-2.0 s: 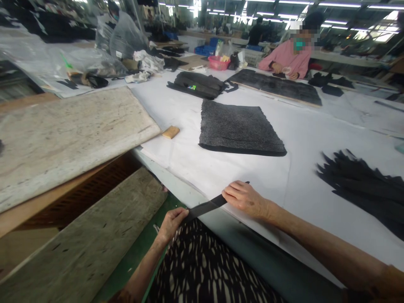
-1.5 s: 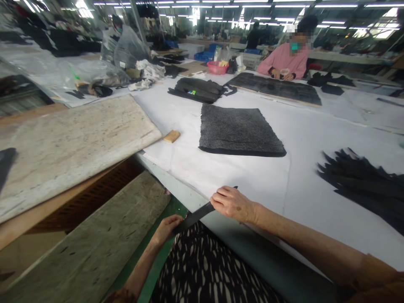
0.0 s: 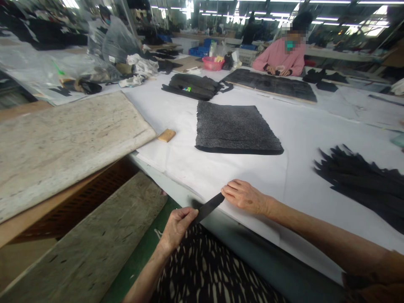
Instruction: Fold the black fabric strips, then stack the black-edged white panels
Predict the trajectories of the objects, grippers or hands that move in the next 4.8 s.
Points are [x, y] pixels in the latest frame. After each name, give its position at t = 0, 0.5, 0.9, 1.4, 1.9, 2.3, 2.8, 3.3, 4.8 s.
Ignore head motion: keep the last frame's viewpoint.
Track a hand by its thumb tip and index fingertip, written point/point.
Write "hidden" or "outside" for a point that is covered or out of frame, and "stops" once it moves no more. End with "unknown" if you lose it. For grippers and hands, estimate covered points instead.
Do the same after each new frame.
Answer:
black fabric strip: [203, 211] [196, 217] [201, 210] [233, 182] [234, 177] [236, 177] [237, 180] [231, 179] [232, 179]
left hand: [199, 210]/[192, 225] [196, 213]/[189, 229] [204, 204]/[198, 217] [197, 178]/[203, 177] [211, 165]/[220, 161] [231, 177]/[237, 175] [231, 183]/[236, 180] [216, 178]/[223, 176] [198, 166]/[206, 167]
right hand: [230, 192]/[230, 199] [239, 186]/[229, 191] [221, 198]/[226, 203] [276, 191]/[278, 195] [291, 190]/[284, 188] [251, 181]/[245, 182] [245, 179]/[240, 182] [241, 181]/[237, 184] [238, 181]/[234, 183]

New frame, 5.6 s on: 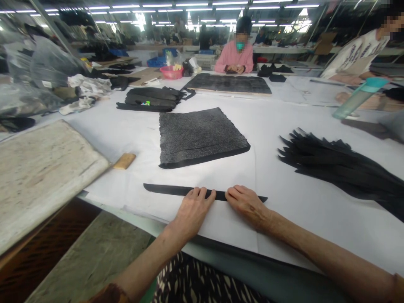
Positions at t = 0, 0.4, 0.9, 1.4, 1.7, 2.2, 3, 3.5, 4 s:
black fabric strip: [206, 194] [206, 192] [201, 191] [202, 190] [202, 189] [199, 189] stops
left hand: [202, 203]/[213, 192] [202, 203]/[214, 192] [222, 203]/[228, 195] [231, 205]/[244, 193] [237, 203]/[253, 194] [235, 203]/[248, 193] [231, 202]/[236, 197] [236, 204]/[246, 196] [218, 201]/[228, 193]
right hand: [232, 198]/[228, 200] [237, 198]/[235, 201] [246, 199]/[244, 202] [266, 202]/[261, 205] [272, 201]/[267, 204] [261, 202]/[254, 199] [247, 201]/[242, 201] [260, 205]/[255, 205] [265, 206]/[259, 205]

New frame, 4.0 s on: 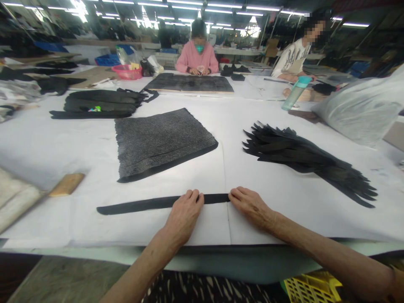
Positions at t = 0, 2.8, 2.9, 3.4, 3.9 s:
black fabric strip: [166, 202] [245, 145] [261, 123] [304, 137] [308, 138]
left hand: [190, 207]/[201, 196] [231, 127]/[236, 127] [243, 113]/[247, 113] [230, 164]/[235, 163] [245, 194]/[244, 188]
right hand: [236, 200]/[231, 201] [268, 157]/[272, 162] [279, 139]/[283, 146] [328, 147]/[327, 146] [323, 207]/[318, 196]

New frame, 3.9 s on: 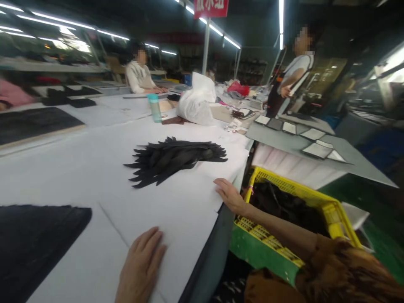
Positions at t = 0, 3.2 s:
left hand: [163, 244]/[162, 234] [285, 125]/[281, 127]

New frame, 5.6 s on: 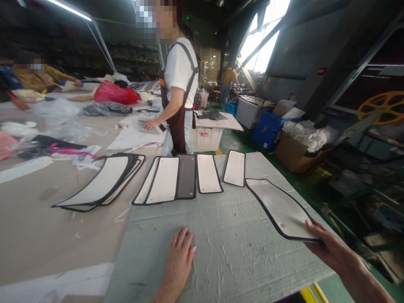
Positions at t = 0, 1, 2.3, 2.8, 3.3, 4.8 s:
black-edged white panel: [281, 209] [182, 178] stops
black-edged white panel: [208, 173] [206, 175] hidden [147, 184] [147, 184] hidden
black-edged white panel: [235, 167] [235, 167] [235, 167] [235, 167] [234, 159] [153, 183]
left hand: [190, 246]/[194, 237] [193, 250]/[195, 239] [199, 252]/[195, 240] [193, 248]/[193, 238] [196, 253]/[195, 241] unknown
right hand: [301, 224]/[303, 222] [216, 186]/[219, 187] unknown

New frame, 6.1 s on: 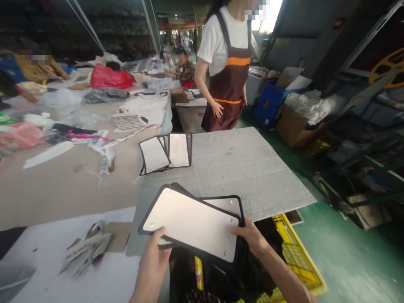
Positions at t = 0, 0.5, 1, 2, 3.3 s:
stack of black-edged white panels: [194, 226] [199, 195] [203, 201] [212, 204] [214, 198]
right hand: [231, 228]/[229, 216] [232, 197]/[231, 187] [241, 207]/[240, 193] [247, 214]/[245, 204] [241, 188]/[241, 187]

